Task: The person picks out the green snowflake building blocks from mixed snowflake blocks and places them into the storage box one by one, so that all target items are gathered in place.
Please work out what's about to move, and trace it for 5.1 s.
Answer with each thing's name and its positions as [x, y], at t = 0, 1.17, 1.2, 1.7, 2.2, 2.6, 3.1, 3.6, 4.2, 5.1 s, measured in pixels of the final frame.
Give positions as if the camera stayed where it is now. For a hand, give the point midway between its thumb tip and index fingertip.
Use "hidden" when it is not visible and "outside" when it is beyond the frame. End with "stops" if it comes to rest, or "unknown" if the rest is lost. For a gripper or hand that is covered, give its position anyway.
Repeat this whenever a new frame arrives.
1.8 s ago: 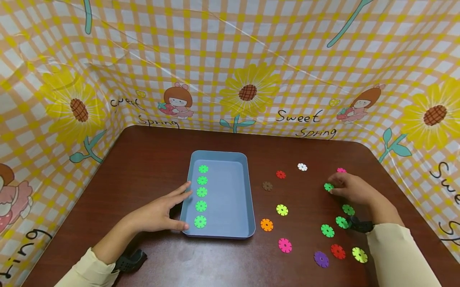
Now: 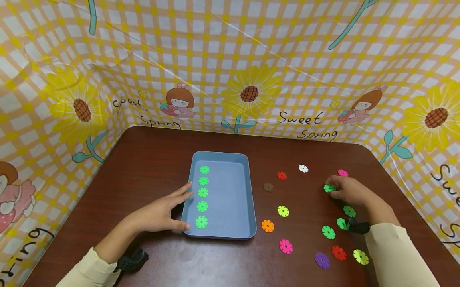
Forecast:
green snowflake block: [328, 188] [299, 171] [298, 170] [278, 162] [254, 158] [239, 158] [227, 159] [220, 164] [218, 168] [217, 169]
right hand: [336, 189] [309, 171] [308, 171] [288, 164] [264, 160] [249, 160] [238, 160] [231, 165] [229, 169] [228, 170]

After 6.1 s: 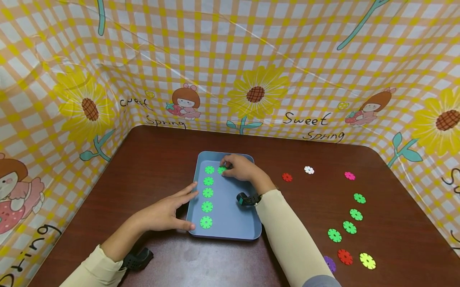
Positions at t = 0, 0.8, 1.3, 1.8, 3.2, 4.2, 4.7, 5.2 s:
right hand: [233, 169] [237, 162] [246, 164] [266, 173] [335, 212] [341, 236] [340, 234] [339, 230]

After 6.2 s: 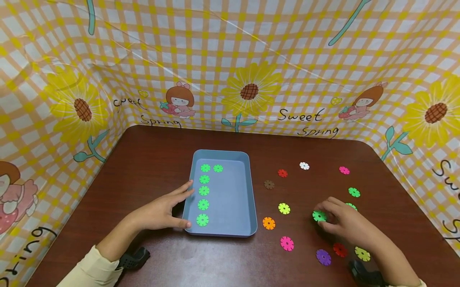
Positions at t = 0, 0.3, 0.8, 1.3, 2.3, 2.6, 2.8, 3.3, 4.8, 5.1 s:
green snowflake block: [319, 216] [310, 209] [289, 200] [271, 185] [236, 176] [227, 174] [224, 171] [222, 169] [219, 179] [218, 180]
right hand: [325, 218] [317, 210] [299, 203] [281, 188] [245, 178] [237, 176] [234, 172] [232, 170] [229, 179] [229, 180]

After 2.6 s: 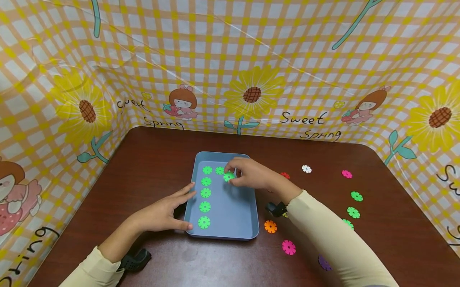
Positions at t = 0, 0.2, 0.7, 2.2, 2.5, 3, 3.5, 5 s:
green snowflake block: [229, 176] [226, 173] [224, 172] [221, 181] stops
right hand: [239, 178] [237, 174] [235, 173] [231, 181] [231, 182] [231, 183] [231, 182] [262, 172]

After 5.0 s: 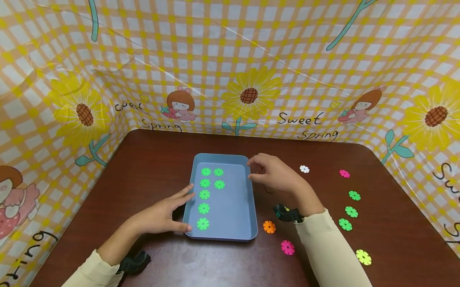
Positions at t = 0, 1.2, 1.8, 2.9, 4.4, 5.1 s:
right hand: [259, 173] [331, 207] [349, 221] [351, 225] [352, 226] [349, 223]

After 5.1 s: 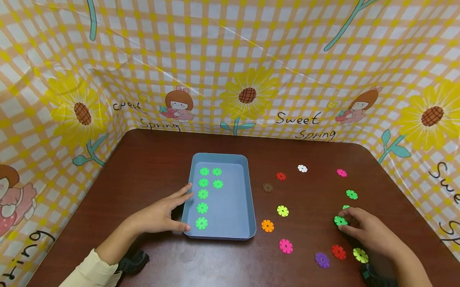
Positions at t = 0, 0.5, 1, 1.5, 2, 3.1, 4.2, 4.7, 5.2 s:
green snowflake block: [341, 221] [323, 209] [289, 193] [265, 180] [248, 176] [219, 186] [217, 195] stops
right hand: [347, 222] [330, 209] [299, 196] [276, 183] [258, 177] [231, 187] [229, 195] [229, 195] [230, 191]

